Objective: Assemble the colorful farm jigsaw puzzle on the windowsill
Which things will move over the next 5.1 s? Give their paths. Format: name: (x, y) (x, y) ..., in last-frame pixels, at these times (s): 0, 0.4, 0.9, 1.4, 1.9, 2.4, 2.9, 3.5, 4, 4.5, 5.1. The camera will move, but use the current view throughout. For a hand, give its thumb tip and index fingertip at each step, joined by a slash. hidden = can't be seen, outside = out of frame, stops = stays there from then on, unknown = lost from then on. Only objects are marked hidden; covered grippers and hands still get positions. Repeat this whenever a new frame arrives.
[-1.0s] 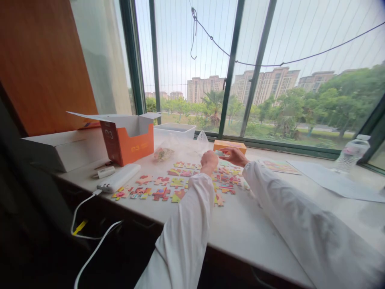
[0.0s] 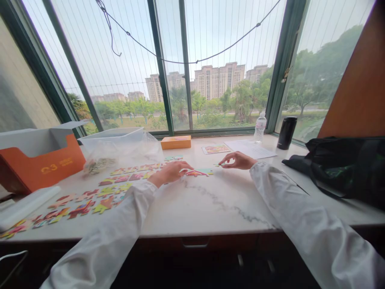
mint green puzzle piece: (217, 165) (214, 172) stops
mint green puzzle piece: hidden hidden hidden hidden (178, 165) (174, 159) (166, 157) (201, 158) (228, 167) (226, 171) (226, 171)
left hand: (187, 171)/(194, 171) (186, 172)/(195, 174) (186, 172)/(195, 174) (181, 166)/(187, 164) (162, 166)/(166, 162) (163, 166)/(166, 163) (162, 161)/(163, 160) (200, 162)/(200, 154) (228, 172)/(228, 166) (220, 171)/(222, 169) (222, 171)/(223, 168)
right hand: (224, 167)/(220, 164) (222, 174)/(217, 171) (220, 174)/(215, 172) (217, 168)/(214, 167) (177, 162)/(176, 160) (173, 163)/(171, 160) (168, 160)/(170, 158) (207, 161)/(206, 159) (234, 172)/(229, 166) (233, 175)/(227, 170) (232, 174)/(228, 169)

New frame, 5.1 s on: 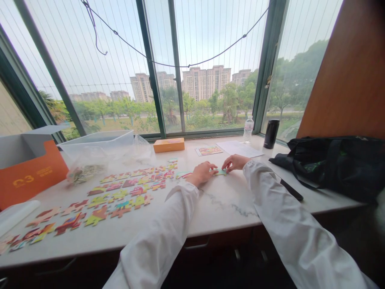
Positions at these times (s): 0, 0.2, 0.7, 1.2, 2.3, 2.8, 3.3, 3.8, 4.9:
mint green corner puzzle piece: hidden hidden hidden hidden (178, 163) (176, 161) (197, 156) (231, 170) (230, 171)
left hand: (217, 172)/(218, 170) (219, 173)/(219, 171) (218, 173)/(219, 171) (176, 163)/(174, 160) (169, 160)/(168, 157) (168, 160)/(167, 157) (187, 159)/(192, 154) (190, 173)/(186, 172) (173, 175)/(169, 173)
right hand: (227, 174)/(222, 170) (226, 174)/(222, 170) (225, 171)/(224, 167) (195, 161)/(196, 160) (175, 165)/(177, 161) (174, 166)/(176, 161) (201, 163)/(197, 155) (236, 174)/(230, 168) (232, 174)/(228, 170)

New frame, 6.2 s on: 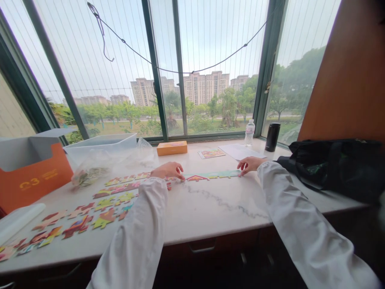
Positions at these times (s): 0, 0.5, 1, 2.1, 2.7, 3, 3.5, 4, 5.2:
yellow-green puzzle piece: (177, 169) (177, 169) (177, 169) (176, 168) (185, 163) (226, 158) (239, 166) (237, 170) (236, 174)
left hand: (184, 180)/(183, 173) (182, 179)/(182, 173) (171, 165)/(171, 163) (169, 171)/(171, 169) (181, 167)/(182, 160) (182, 169)/(184, 163) (193, 166)/(194, 167) (222, 173)/(224, 173) (235, 178)/(237, 176)
right hand: (241, 176)/(238, 171) (236, 174)/(234, 170) (232, 163)/(231, 162) (178, 172)/(176, 166) (190, 168)/(188, 161) (227, 164)/(224, 158) (243, 172)/(237, 166) (244, 177)/(236, 169) (237, 172)/(234, 170)

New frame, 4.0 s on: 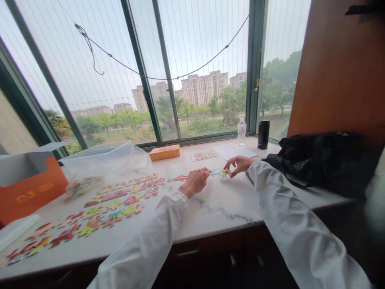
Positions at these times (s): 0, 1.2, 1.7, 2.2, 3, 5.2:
left hand: (209, 176)/(213, 176) (222, 181)/(225, 178) (221, 181)/(224, 180) (222, 179)/(223, 180) (214, 179)/(224, 178) (155, 171)/(158, 169)
right hand: (231, 179)/(225, 171) (228, 174)/(225, 172) (228, 174)/(224, 170) (225, 173)/(224, 170) (225, 173)/(223, 171) (194, 170)/(192, 171)

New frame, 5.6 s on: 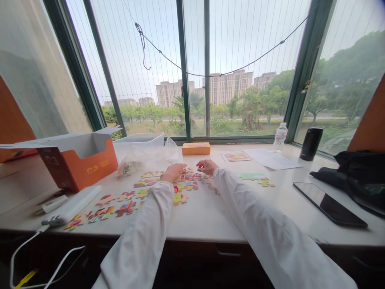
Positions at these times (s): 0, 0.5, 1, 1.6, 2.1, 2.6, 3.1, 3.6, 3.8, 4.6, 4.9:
yellow and pink puzzle piece: hidden (189, 169) (195, 163) (265, 174) (275, 186) (273, 186) (274, 186) (275, 188) stops
left hand: (184, 171)/(188, 167) (185, 172)/(186, 169) (190, 166)/(195, 162) (265, 177)/(261, 174) (276, 191)/(271, 184) (277, 192)/(273, 186) (276, 192)/(274, 187) (275, 191)/(270, 187) stops
right hand: (198, 171)/(196, 168) (191, 174)/(189, 168) (198, 170)/(196, 164) (271, 180)/(264, 174) (279, 186)/(271, 182) (269, 183)/(265, 178) (268, 183)/(263, 178) (272, 186)/(268, 181) stops

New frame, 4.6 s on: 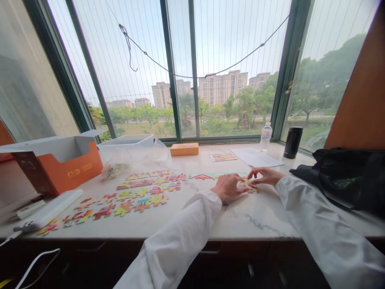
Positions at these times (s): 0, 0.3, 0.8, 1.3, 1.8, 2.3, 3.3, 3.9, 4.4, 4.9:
orange and pink puzzle piece: hidden hidden hidden hidden hidden (167, 172) (209, 172) (257, 194) (257, 193) (261, 195)
left hand: (251, 190)/(247, 184) (252, 191)/(247, 186) (253, 191)/(246, 187) (192, 167)/(191, 166) (162, 176)/(166, 172) (161, 174)/(166, 169) (209, 177)/(208, 167) (258, 200)/(255, 195) stops
right hand: (251, 184)/(248, 180) (251, 183)/(249, 181) (252, 187)/(251, 185) (226, 173)/(227, 173) (178, 172)/(178, 170) (169, 176)/(169, 171) (215, 179)/(211, 171) (263, 201)/(258, 193) (263, 199)/(258, 193) (279, 194)/(282, 182)

